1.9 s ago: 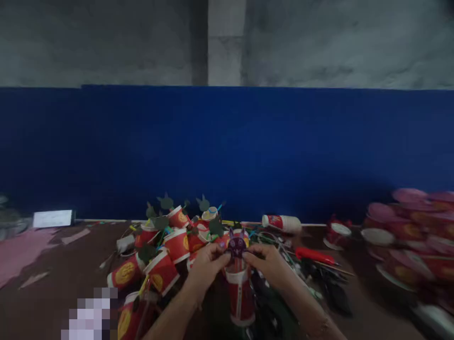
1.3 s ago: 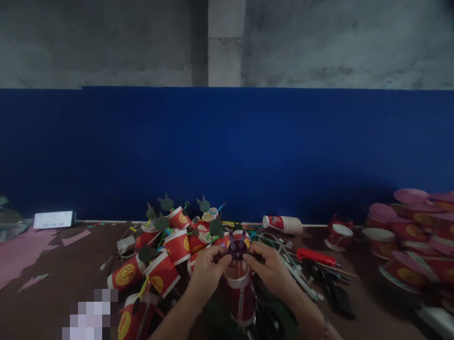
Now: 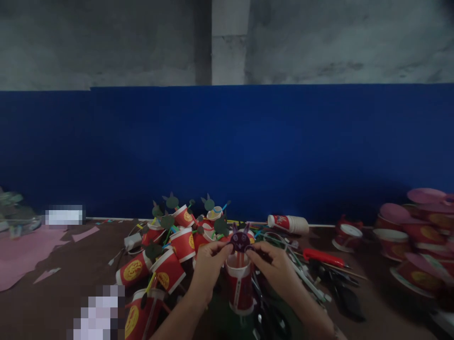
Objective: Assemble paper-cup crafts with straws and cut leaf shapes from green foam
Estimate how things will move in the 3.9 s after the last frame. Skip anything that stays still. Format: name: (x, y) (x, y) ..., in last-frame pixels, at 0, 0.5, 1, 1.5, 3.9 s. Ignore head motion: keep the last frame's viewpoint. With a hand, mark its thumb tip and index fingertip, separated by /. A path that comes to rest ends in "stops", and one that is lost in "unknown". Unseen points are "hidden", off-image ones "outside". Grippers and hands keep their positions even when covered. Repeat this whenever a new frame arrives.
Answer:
red cup craft with purple bunny figure: (240, 279) (231, 263) (233, 265) (242, 296) (196, 213)
left hand: (233, 246)/(233, 249) (217, 234)/(216, 237) (219, 235)/(219, 238) (242, 257)/(241, 262) (193, 209)/(170, 206)
right hand: (249, 249)/(246, 254) (238, 274)/(236, 251) (235, 276)/(236, 275) (246, 257)/(248, 266) (276, 236)/(274, 229)

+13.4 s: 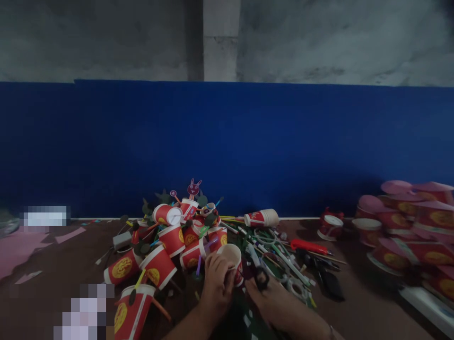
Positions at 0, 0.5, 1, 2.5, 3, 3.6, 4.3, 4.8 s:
black-handled scissors: (259, 274) hidden hidden (282, 269) (265, 256) hidden hidden (261, 294)
left hand: (233, 270)/(235, 272) (232, 270)/(235, 270) (237, 274)/(240, 277) (217, 260)/(221, 252) (237, 270)/(221, 248) (237, 275)/(219, 251) (238, 279)/(223, 251) (238, 274)/(224, 247)

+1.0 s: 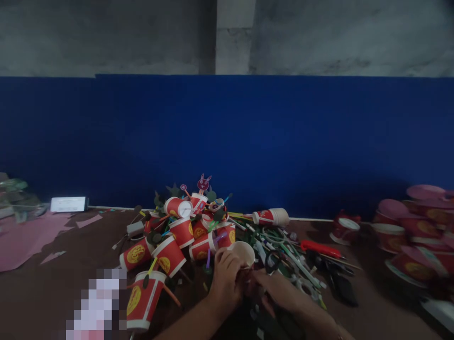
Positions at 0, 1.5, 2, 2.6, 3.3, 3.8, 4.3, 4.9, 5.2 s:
open red paper cup: (243, 260) (242, 257) (235, 254) (239, 259) (242, 260) (239, 255) (251, 267) (258, 278) (251, 266)
black-handled scissors: hidden (295, 267) (277, 254) hidden hidden (272, 290) stops
thin wooden stick: hidden hidden hidden hidden hidden (295, 220) (272, 237) (269, 242) (252, 266)
left hand: (245, 270)/(248, 273) (225, 254)/(229, 247) (246, 265)/(230, 243) (245, 270)/(227, 246) (246, 274)/(232, 247) (246, 270)/(232, 243) (254, 289)/(244, 251) (261, 303)/(255, 259) (255, 286)/(247, 252)
right hand: (255, 278)/(253, 297) (262, 259)/(262, 263) (269, 253)/(259, 238) (269, 250)/(266, 256) (278, 258)/(275, 260) (298, 220)/(296, 215) (276, 221)/(275, 223) (269, 224)/(270, 232) (257, 234)/(255, 240)

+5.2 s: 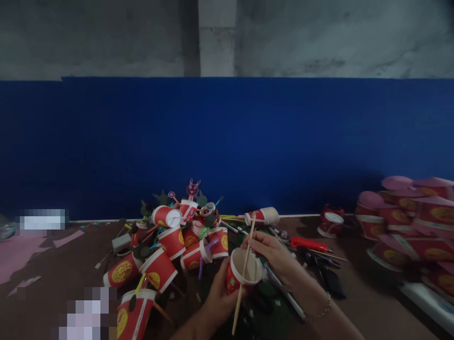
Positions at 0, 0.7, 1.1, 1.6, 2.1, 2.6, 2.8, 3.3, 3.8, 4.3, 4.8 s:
open red paper cup: (243, 271) (224, 254) (218, 252) (230, 261) (233, 265) stops
thin wooden stick: (244, 273) (247, 298) (251, 286) (252, 246) (251, 252) (251, 261) (250, 257) (247, 258) (246, 258) (251, 257) (251, 258)
left hand: (248, 292)/(239, 256) (233, 271)/(222, 245) (223, 258)/(217, 248) (238, 272)/(230, 252) (243, 279)/(237, 255) (242, 282)/(234, 251) (243, 282)/(234, 251) (242, 282)/(230, 249) stops
right hand: (247, 239)/(246, 244) (241, 297)/(231, 291) (257, 338)/outside (248, 272)/(237, 247) (247, 268)/(242, 267) (246, 268)/(234, 269) (249, 272)/(236, 267) (249, 273)/(230, 256) (253, 273)/(241, 278) (253, 277)/(240, 269) (245, 263)/(245, 275)

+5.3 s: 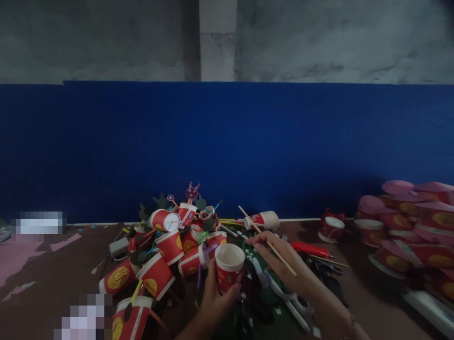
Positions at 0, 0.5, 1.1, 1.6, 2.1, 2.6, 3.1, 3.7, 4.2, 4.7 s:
thin wooden stick: (267, 241) (311, 237) (255, 299) (252, 302) (246, 294) (243, 296) (242, 299) (242, 299) (240, 299) (238, 297)
left hand: (236, 283)/(222, 255) (231, 278)/(218, 253) (231, 274)/(215, 249) (236, 281)/(218, 251) (235, 281)/(218, 254) (237, 285)/(219, 255) (236, 285)/(218, 257) (238, 283)/(220, 254) (237, 282)/(219, 254) (235, 281)/(218, 254)
right hand: (258, 246)/(252, 248) (307, 231)/(297, 231) (244, 293)/outside (238, 286)/(262, 328) (250, 313)/(268, 334) (248, 309)/(259, 329) (243, 311)/(259, 334) (244, 308)/(254, 327) (240, 308)/(245, 328) (228, 298)/(248, 331)

